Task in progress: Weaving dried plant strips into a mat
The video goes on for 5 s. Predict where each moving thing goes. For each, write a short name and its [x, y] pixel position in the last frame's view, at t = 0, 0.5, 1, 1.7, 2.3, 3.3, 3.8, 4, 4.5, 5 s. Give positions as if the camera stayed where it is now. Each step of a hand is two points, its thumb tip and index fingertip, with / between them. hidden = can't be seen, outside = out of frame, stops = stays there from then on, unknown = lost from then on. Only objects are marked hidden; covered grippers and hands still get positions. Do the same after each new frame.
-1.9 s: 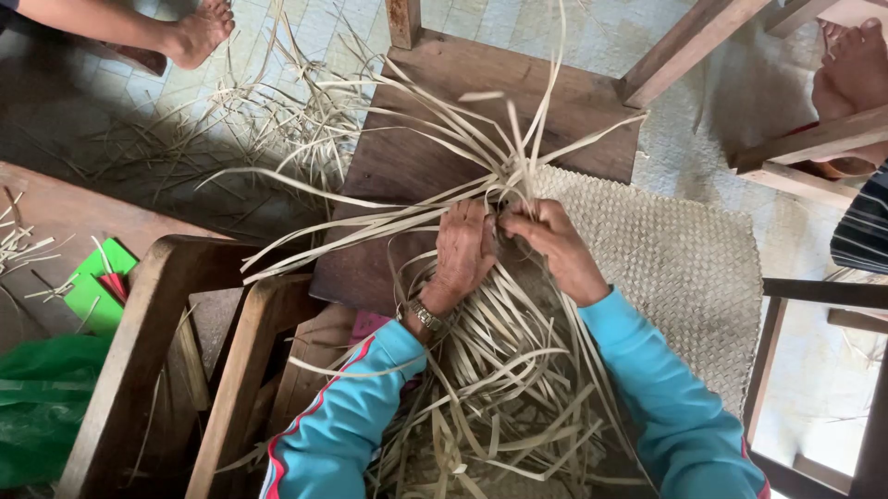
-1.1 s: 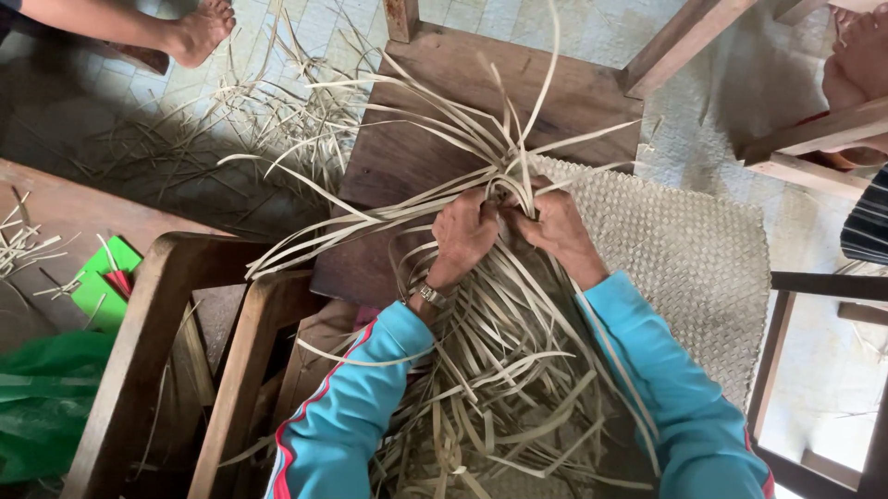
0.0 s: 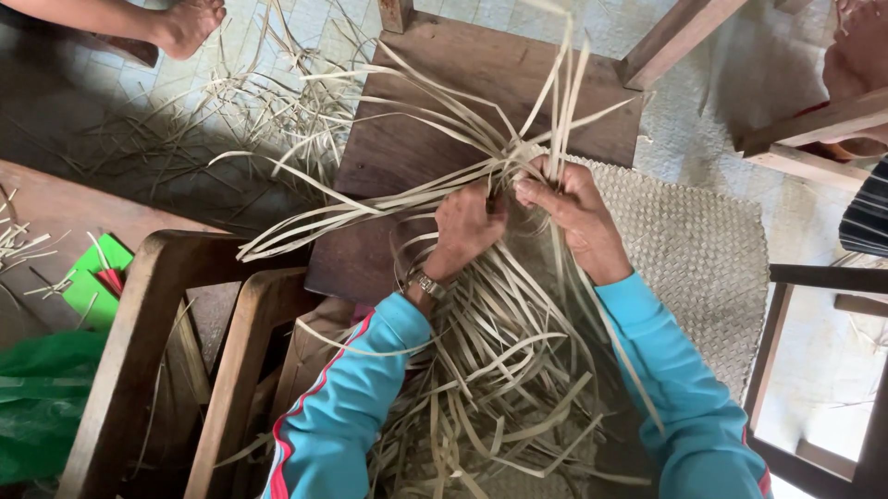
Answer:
partly woven straw mat with loose strips: [572, 302] [570, 298] [568, 297] [566, 297] [570, 297] [573, 300] [577, 299] [575, 298] [580, 292] [584, 289]
left hand: [500, 208]/[483, 213] [497, 187]/[484, 204] [497, 194]/[501, 196] [504, 202]/[502, 194] [511, 199]/[500, 201] [515, 186]/[503, 197] [511, 187]/[493, 200] [511, 191]/[499, 200] [518, 190]/[506, 208] [510, 191]/[509, 178]
right hand: [509, 184]/[509, 186] [516, 200]/[524, 206] [509, 200]/[528, 213] [525, 213]/[533, 207] [512, 176]/[517, 169] [525, 213]/[532, 206] [725, 93]/[731, 184] [625, 162]/[554, 172] [534, 183]/[526, 169] [534, 179]/[533, 166]

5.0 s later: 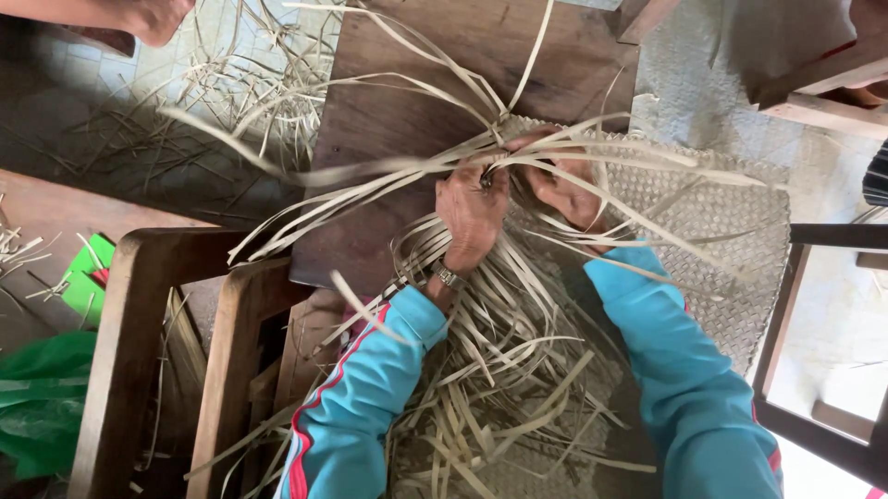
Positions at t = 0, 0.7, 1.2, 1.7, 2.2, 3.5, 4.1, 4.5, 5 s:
partly woven straw mat with loose strips: [580, 279] [581, 270] [572, 274] [559, 297] [544, 313] [561, 305] [551, 311] stops
left hand: [500, 173]/[498, 159] [500, 140]/[481, 168] [493, 169]/[479, 176] [465, 180]/[459, 194] [433, 216]/[431, 207] [449, 194]/[442, 210] [453, 203]/[444, 206] [450, 207]/[450, 201] [447, 207]/[445, 199]
right hand: [521, 161]/[518, 147] [595, 204]/[572, 186] [526, 159]/[527, 122] [508, 175]/[511, 142] [488, 182]/[495, 146] [490, 192]/[495, 151] [503, 174]/[494, 158] [470, 205]/[465, 194] [464, 201]/[435, 188]

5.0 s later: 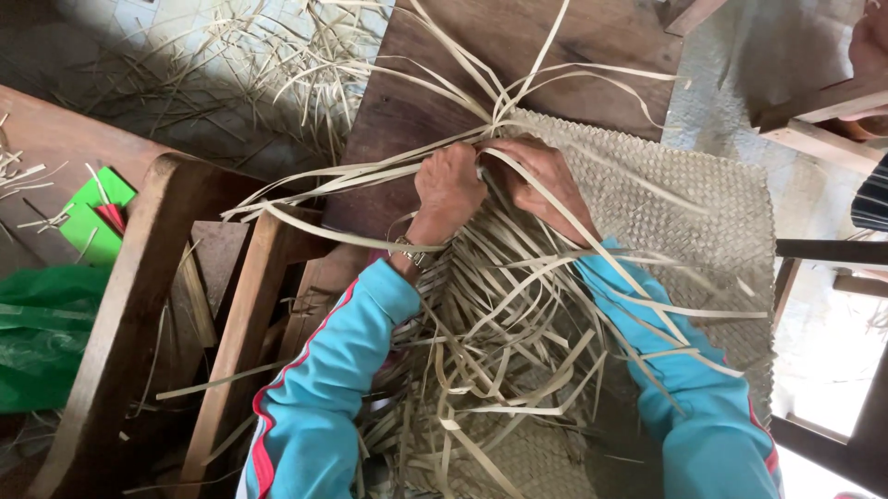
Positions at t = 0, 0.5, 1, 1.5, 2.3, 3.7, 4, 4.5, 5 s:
left hand: [469, 182]/[467, 174] [467, 175]/[472, 177] [477, 167]/[476, 170] [478, 169]/[477, 173] [484, 175]/[479, 172] [495, 178]/[486, 165] [492, 171]/[485, 168] [493, 161]/[489, 164] [496, 162]/[490, 159]
right hand: [502, 165]/[478, 148] [499, 181]/[482, 174] [492, 189]/[491, 190] [492, 196]/[484, 194] [492, 151]/[486, 155] [494, 134]/[490, 144] [495, 149]/[486, 147] [518, 168]/[517, 184] [516, 171]/[519, 170]

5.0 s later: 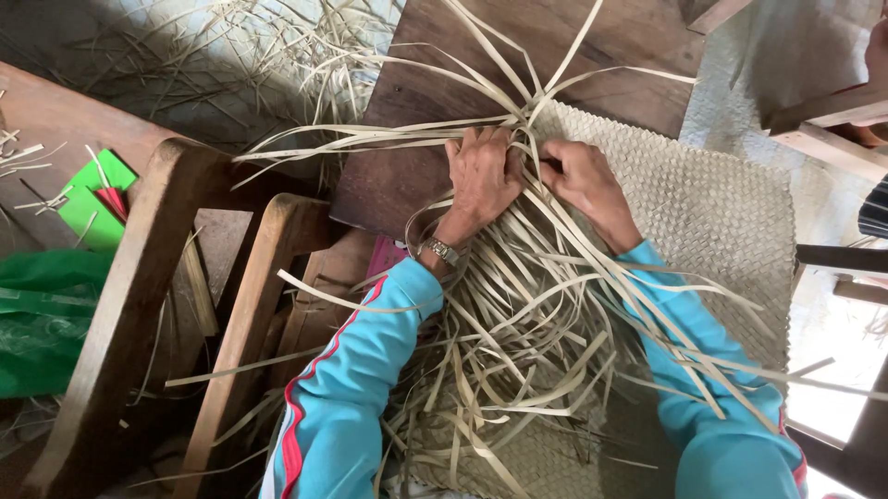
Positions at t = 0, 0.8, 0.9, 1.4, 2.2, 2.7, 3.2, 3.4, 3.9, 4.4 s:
left hand: [516, 155]/[510, 151] [516, 169]/[515, 152] [519, 163]/[516, 152] [518, 153]/[515, 158] [525, 158]/[523, 149] [527, 165]/[525, 148] [523, 163]/[525, 150] [524, 157]/[524, 145] [530, 150]/[526, 140] [528, 156]/[532, 149]
right hand: [536, 165]/[538, 164] [550, 123]/[536, 122] [537, 139]/[528, 119] [535, 169]/[542, 162] [552, 149]/[530, 145] [561, 123]/[559, 131] [546, 135]/[545, 140] [551, 154]/[543, 154] [610, 172]/[596, 193] [552, 136]/[547, 120]

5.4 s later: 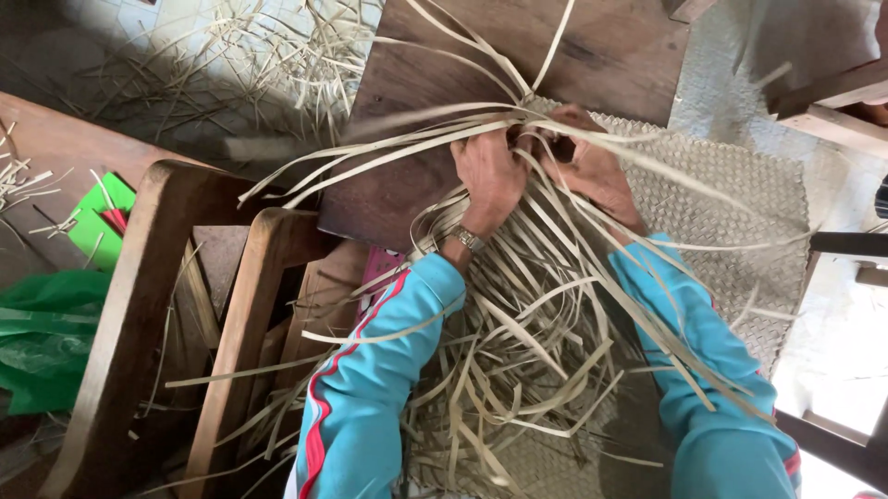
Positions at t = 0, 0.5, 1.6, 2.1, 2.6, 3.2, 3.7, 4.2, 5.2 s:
left hand: [527, 141]/[519, 149] [533, 110]/[494, 133] [498, 150]/[496, 149] [489, 152]/[494, 153] [496, 148]/[498, 148] [500, 150]/[498, 148] [503, 154]/[495, 153] [506, 142]/[504, 146] [505, 154]/[506, 148]
right hand: [529, 155]/[533, 135] [618, 171]/[612, 173] [516, 142]/[507, 132] [515, 162]/[511, 161] [515, 164]/[514, 170] [511, 138]/[505, 152] [524, 124]/[517, 109] [523, 155]/[527, 156] [537, 119]/[530, 113]

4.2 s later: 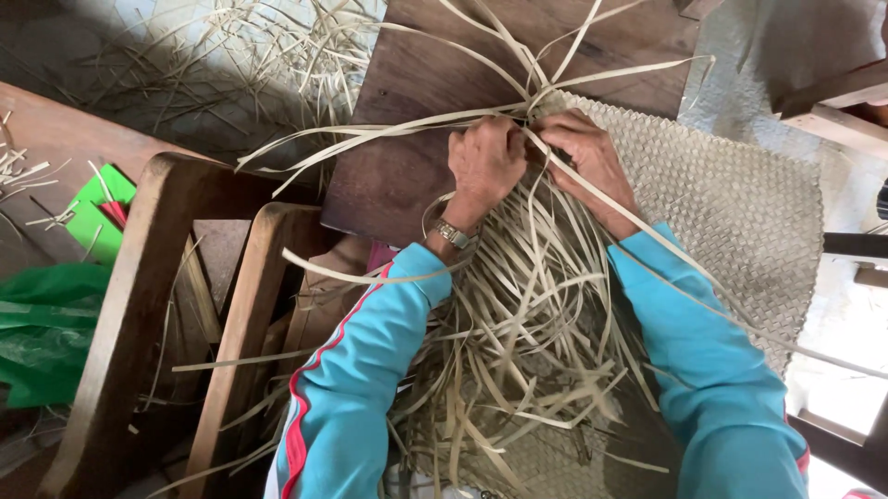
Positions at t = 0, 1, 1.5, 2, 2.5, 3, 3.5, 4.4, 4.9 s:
left hand: [514, 137]/[512, 142] [513, 150]/[514, 143] [523, 136]/[515, 142] [519, 137]/[521, 133] [527, 145]/[525, 133] [524, 137]/[524, 136] [541, 130]/[533, 128] [535, 147]/[527, 126] [536, 133]/[543, 124]
right hand: [533, 151]/[537, 152] [549, 114]/[541, 108] [543, 143]/[538, 136] [549, 147]/[552, 146] [545, 101]/[538, 109] [555, 136]/[554, 133] [555, 139]/[552, 131] [552, 115]/[549, 98] [555, 128]/[553, 118]

